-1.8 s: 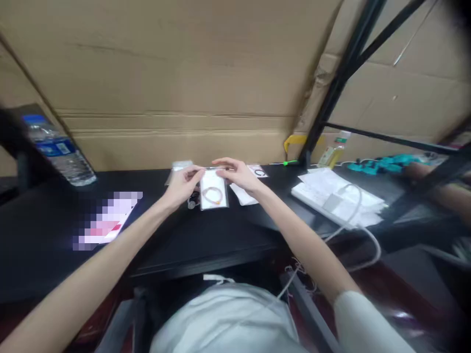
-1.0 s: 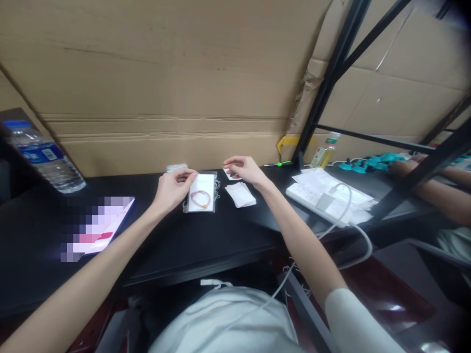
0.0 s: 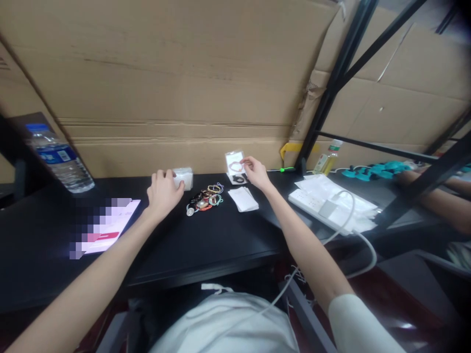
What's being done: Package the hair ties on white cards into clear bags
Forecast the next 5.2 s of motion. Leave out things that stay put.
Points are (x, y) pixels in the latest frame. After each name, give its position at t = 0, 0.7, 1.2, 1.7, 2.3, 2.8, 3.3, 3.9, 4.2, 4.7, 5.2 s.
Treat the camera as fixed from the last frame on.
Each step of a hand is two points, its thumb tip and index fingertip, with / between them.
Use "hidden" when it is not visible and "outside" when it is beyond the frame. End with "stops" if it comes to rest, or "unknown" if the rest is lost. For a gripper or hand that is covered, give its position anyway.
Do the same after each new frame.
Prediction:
clear bag with pink hair tie on card: (235, 164) (234, 175) stops
clear plastic bag: hidden hidden (188, 178) (200, 183) (205, 180) (203, 182) (203, 181) (210, 190) (206, 192) (201, 193) (204, 186)
left hand: (184, 180)/(177, 177) (185, 190)/(171, 179) (187, 184)/(179, 171) (198, 180)/(191, 169) (189, 180)/(190, 172) (208, 192)/(201, 168) (206, 191)/(204, 169) (201, 194)/(205, 177) (202, 194)/(207, 178) (195, 188)/(203, 178) (193, 190)/(203, 175)
right hand: (246, 166)/(240, 164) (241, 174)/(240, 174) (210, 184)/(211, 169) (219, 178)/(218, 164) (219, 178)/(225, 170) (213, 180)/(210, 171) (211, 182)/(209, 179) (217, 188)/(204, 188) (212, 188)/(201, 189) (209, 189)/(196, 186) (209, 183)/(209, 186)

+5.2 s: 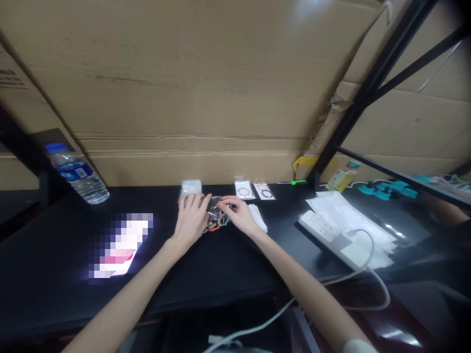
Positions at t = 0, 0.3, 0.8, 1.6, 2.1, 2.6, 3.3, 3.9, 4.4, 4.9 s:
white backing card: (258, 217) (258, 217) (258, 217) (258, 217) (258, 217) (252, 219) (243, 202) (234, 202) (227, 205) (224, 205)
left hand: (203, 212)/(213, 196) (203, 213)/(211, 200) (213, 216)/(215, 204) (214, 212)/(207, 196) (215, 212)/(205, 195) (217, 215)/(208, 196) (218, 215)/(207, 196) (218, 215)/(210, 197) (214, 217)/(212, 198) (219, 219)/(212, 197)
right hand: (219, 206)/(219, 207) (222, 206)/(218, 208) (217, 217)/(212, 214) (239, 203)/(238, 198) (248, 212)/(249, 206) (247, 212)/(247, 206) (248, 196)/(245, 191) (239, 196)/(242, 191) (233, 200)/(236, 197) (232, 200)/(236, 198)

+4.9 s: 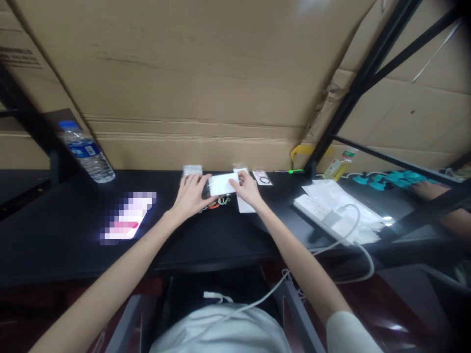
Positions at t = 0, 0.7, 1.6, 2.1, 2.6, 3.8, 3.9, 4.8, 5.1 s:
white backing card: (223, 184) (216, 189) (213, 188) (208, 182) (206, 180) (210, 186) stops
pale green hair tie: (224, 200) (224, 200) (224, 200) (224, 200) (223, 200) (225, 185) (224, 184) (220, 183) (217, 184)
left hand: (218, 196)/(212, 177) (214, 199)/(214, 180) (221, 197)/(215, 176) (216, 190)/(208, 171) (213, 186)/(203, 170) (217, 195)/(211, 177) stops
right hand: (230, 180)/(235, 179) (218, 189)/(222, 179) (222, 188)/(222, 179) (225, 182)/(225, 180) (223, 199)/(223, 196) (225, 182)/(225, 181) (226, 182)/(226, 179) (228, 182)/(220, 181) (227, 183)/(219, 183)

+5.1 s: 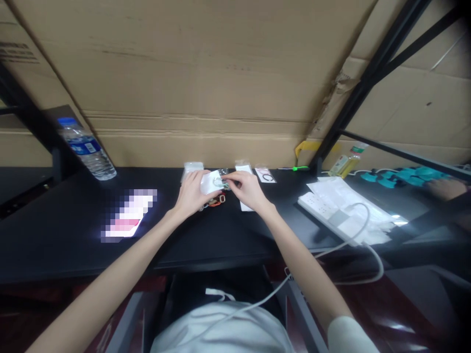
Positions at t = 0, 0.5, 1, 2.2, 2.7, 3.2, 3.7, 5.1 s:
clear plastic bag: (213, 181) (217, 185) (219, 184) (216, 183) (213, 187) (215, 191) (212, 187) (214, 192)
white backing card: (212, 182) (215, 186) (217, 185) (215, 184) (212, 190) (215, 194) (212, 189) (214, 194)
pale green hair tie: (219, 181) (220, 186) (224, 184) (217, 184) (218, 188) (219, 191) (216, 187) (217, 199)
left hand: (221, 192)/(211, 174) (224, 197)/(217, 177) (225, 195)/(216, 178) (226, 195)/(213, 177) (222, 192)/(221, 183) (224, 189)/(227, 186) (207, 170)/(227, 182) (213, 174)/(230, 189)
right hand: (229, 181)/(221, 180) (229, 182)/(227, 182) (233, 176)/(234, 175) (223, 175)/(223, 173) (220, 176)/(223, 173) (220, 175)/(219, 174) (221, 182)/(220, 179) (223, 198)/(217, 192)

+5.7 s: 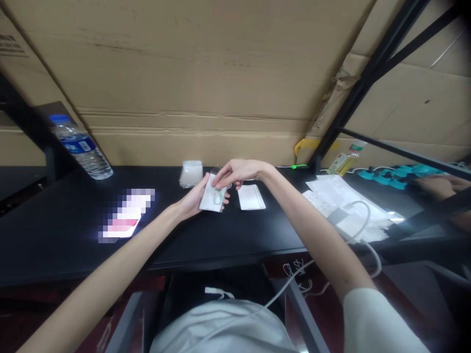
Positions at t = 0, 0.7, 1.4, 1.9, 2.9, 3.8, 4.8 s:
left hand: (211, 172)/(230, 186) (202, 167)/(225, 173) (201, 165)/(226, 174) (201, 165)/(225, 174) (212, 172)/(227, 180) (219, 180)/(220, 183) (213, 177)/(217, 176)
right hand: (218, 191)/(213, 188) (215, 186)/(210, 182) (209, 187)/(209, 185) (210, 182)/(210, 183) (216, 174)/(214, 168) (225, 175)/(224, 168) (226, 175)/(221, 175)

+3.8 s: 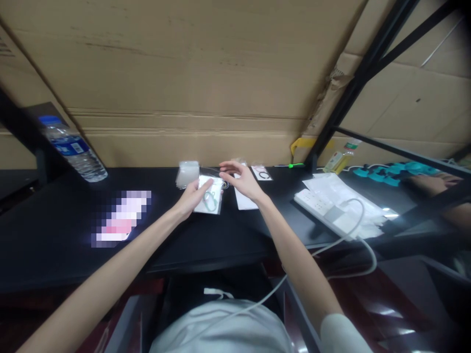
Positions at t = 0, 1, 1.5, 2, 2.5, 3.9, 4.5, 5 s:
clear plastic bag: (209, 191) (216, 194) (217, 195) (209, 187) (218, 181) (241, 171) (237, 169) (236, 169)
white backing card: (209, 195) (216, 194) (217, 195) (209, 187) (218, 181) (241, 171) (237, 169) (236, 169)
pale green hair tie: (210, 200) (219, 198) (220, 199) (211, 190) (222, 184) (245, 172) (241, 170) (239, 171)
left hand: (216, 180)/(217, 183) (209, 177)/(214, 176) (213, 185)/(214, 181) (203, 181)/(204, 174) (207, 178)/(206, 172) (202, 180)/(200, 175) stops
right hand: (221, 176)/(220, 168) (223, 175)/(218, 175) (220, 179)/(219, 175) (237, 170)/(236, 166) (228, 181)/(228, 177) (251, 171)/(249, 170) (247, 168)/(248, 167) (246, 168)/(246, 168)

